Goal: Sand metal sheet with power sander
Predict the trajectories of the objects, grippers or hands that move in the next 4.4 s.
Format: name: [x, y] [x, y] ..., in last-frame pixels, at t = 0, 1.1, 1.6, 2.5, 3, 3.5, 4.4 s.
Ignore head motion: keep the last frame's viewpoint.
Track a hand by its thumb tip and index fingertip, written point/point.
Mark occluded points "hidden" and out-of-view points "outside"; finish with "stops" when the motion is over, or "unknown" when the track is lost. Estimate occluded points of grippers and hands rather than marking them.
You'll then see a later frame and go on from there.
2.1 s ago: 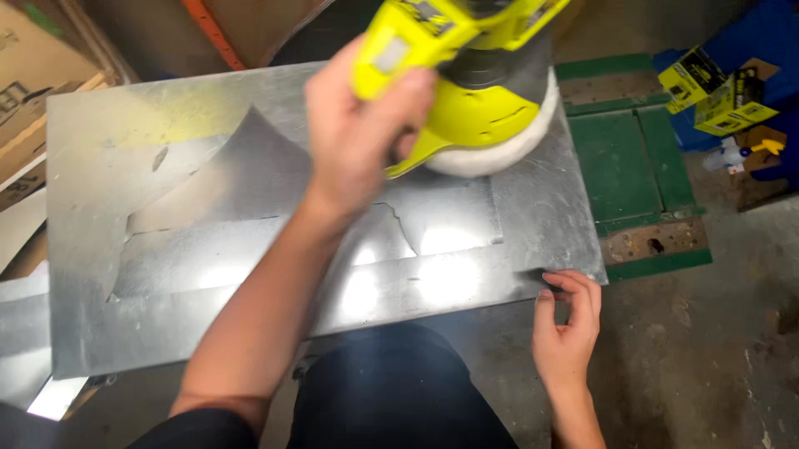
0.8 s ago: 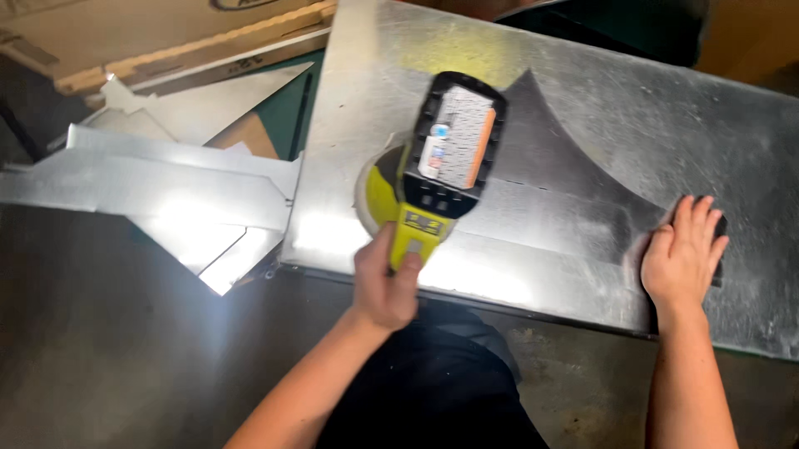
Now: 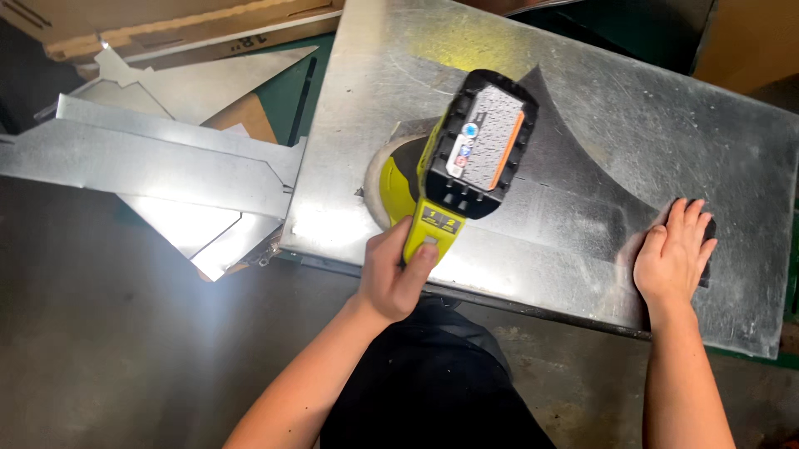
yellow-green cordless power sander: [447, 168] [500, 144] [533, 116] [588, 80] [578, 110] [627, 162] [709, 193]
left hand: [430, 249]/[436, 250] [489, 218]/[480, 208] [521, 188]/[504, 190] [571, 139]/[551, 148] [560, 171]/[538, 175] [609, 229]/[592, 226] [689, 257]/[672, 246]
right hand: [665, 230]/[683, 201] [673, 229]/[690, 203] [663, 232]/[689, 207] [671, 258]/[675, 232] [664, 268]/[682, 232] [665, 267]/[687, 236] [693, 310]/[688, 285]

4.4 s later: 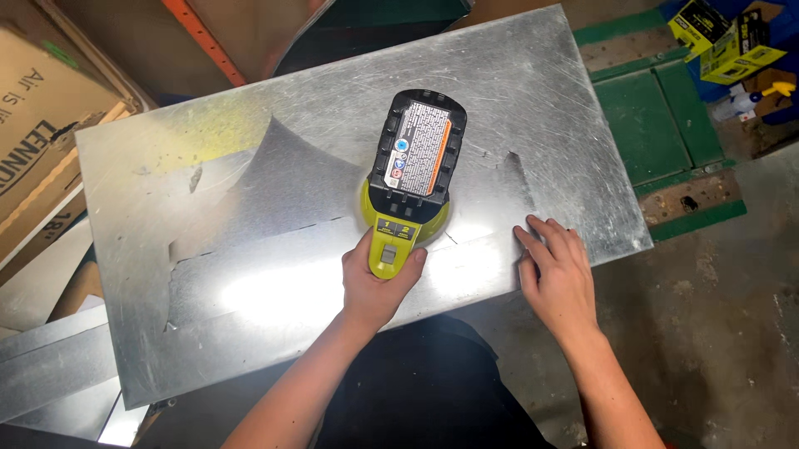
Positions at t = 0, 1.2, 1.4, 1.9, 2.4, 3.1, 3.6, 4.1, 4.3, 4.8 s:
yellow-green cordless power sander: [411, 181] [520, 164] [524, 161] [488, 170] [430, 196] [293, 218] [203, 244] [139, 255] [150, 249] [207, 205]
left hand: [426, 248]/[410, 244] [529, 228]/[508, 226] [532, 226]/[511, 222] [500, 233]/[481, 232] [439, 259]/[417, 260] [311, 281]/[297, 290] [232, 306]/[223, 318] [183, 307]/[177, 321] [192, 304]/[185, 318] [241, 264]/[230, 268]
right hand: [529, 254]/[515, 232] [547, 258]/[529, 237] [548, 259]/[532, 238] [537, 250]/[522, 225] [509, 235]/[507, 210] [466, 228]/[474, 198] stops

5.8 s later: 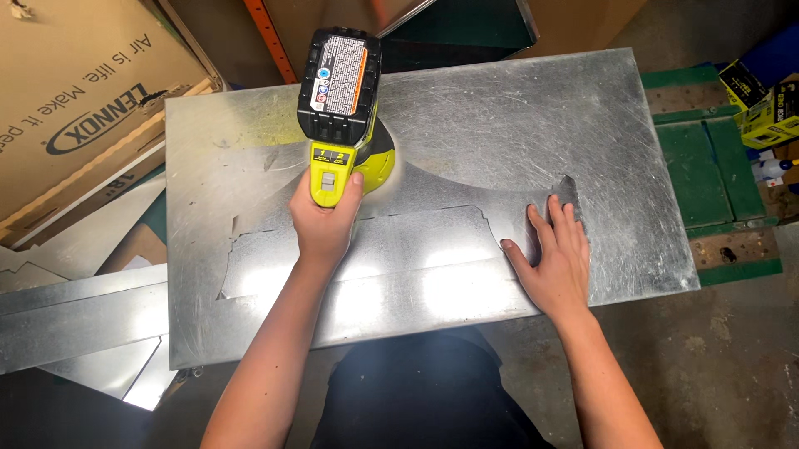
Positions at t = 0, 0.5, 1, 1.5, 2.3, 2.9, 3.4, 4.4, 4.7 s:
yellow-green cordless power sander: [342, 118] [346, 104] [346, 132] [339, 171] [273, 204] [264, 211] [302, 200] [414, 186] [444, 180]
left hand: [358, 171]/[346, 180] [361, 157]/[350, 166] [361, 188]/[349, 197] [352, 234]/[338, 241] [295, 266]/[284, 271] [292, 272]/[280, 277] [325, 262]/[313, 265] [429, 252]/[416, 252] [458, 244]/[442, 249]
right hand: [503, 244]/[530, 210] [502, 243]/[529, 209] [502, 244]/[530, 210] [502, 244]/[529, 211] [503, 246]/[529, 212] [503, 246]/[529, 211] [504, 245]/[531, 211] [536, 241]/[535, 212] [538, 240]/[544, 212]

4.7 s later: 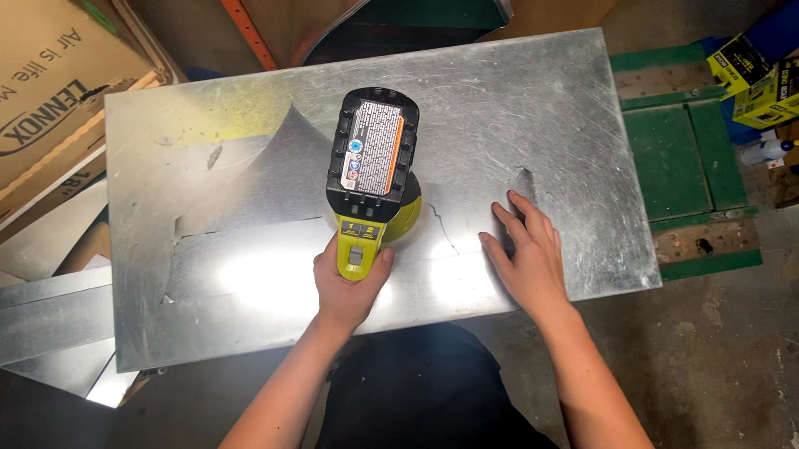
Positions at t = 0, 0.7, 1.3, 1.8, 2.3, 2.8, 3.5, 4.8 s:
yellow-green cordless power sander: [373, 181] [474, 187] [521, 185] [479, 182] [448, 198] [364, 204] [227, 223] [211, 181]
left hand: [389, 248]/[373, 253] [476, 252]/[459, 255] [522, 246]/[503, 249] [479, 247]/[465, 251] [451, 260]/[437, 263] [375, 268]/[356, 277] [250, 290]/[236, 298] [232, 244]/[223, 255]
right hand: [485, 239]/[494, 209] [536, 231]/[539, 213] [547, 232]/[547, 215] [547, 234]/[532, 220] [524, 239]/[502, 217] [490, 227]/[496, 208] [434, 240]/[479, 199] [435, 235]/[477, 196]

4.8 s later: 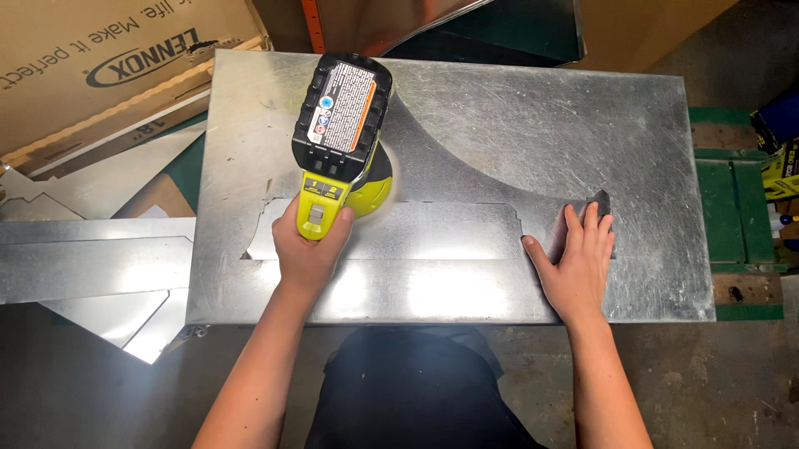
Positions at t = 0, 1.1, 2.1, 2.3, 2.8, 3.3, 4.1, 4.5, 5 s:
yellow-green cordless power sander: [343, 147] [395, 101] [418, 188] [405, 192] [346, 184] [310, 180] [347, 196] [382, 188] [431, 191]
left hand: [349, 211]/[335, 221] [399, 160]/[384, 172] [411, 250]/[394, 253] [395, 254]/[381, 259] [350, 249]/[338, 256] [324, 244]/[312, 254] [356, 263]/[343, 265] [387, 257]/[373, 259] [429, 256]/[415, 254]

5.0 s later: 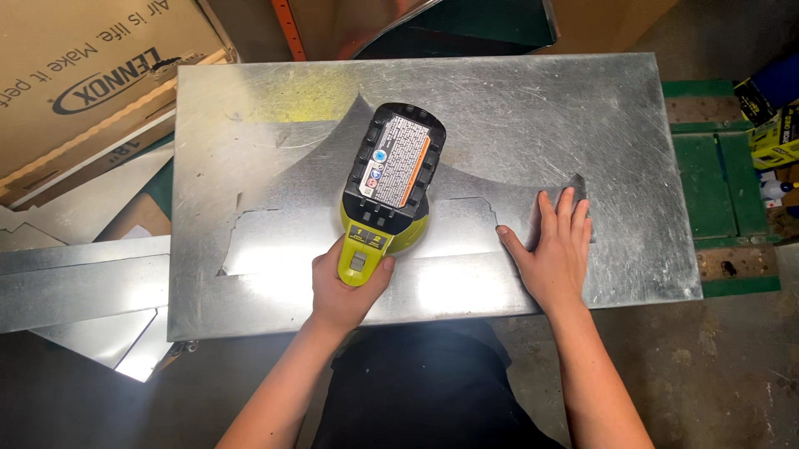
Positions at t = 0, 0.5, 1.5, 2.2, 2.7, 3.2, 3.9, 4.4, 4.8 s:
yellow-green cordless power sander: [388, 192] [430, 193] [546, 184] [601, 183] [568, 196] [495, 199] [334, 201] [274, 201] [285, 175]
left hand: [391, 258]/[378, 257] [430, 257]/[417, 254] [538, 242]/[523, 240] [582, 240]/[566, 233] [558, 252]/[537, 246] [485, 261]/[465, 258] [344, 267]/[331, 276] [291, 265]/[278, 276] [302, 238]/[291, 251]
right hand: [498, 229]/[543, 196] [576, 223]/[574, 204] [595, 227]/[595, 214] [594, 226]/[598, 224] [596, 226]/[591, 215] [576, 243]/[574, 214] [524, 235]/[560, 207] [521, 237]/[557, 207] [517, 238]/[557, 207]

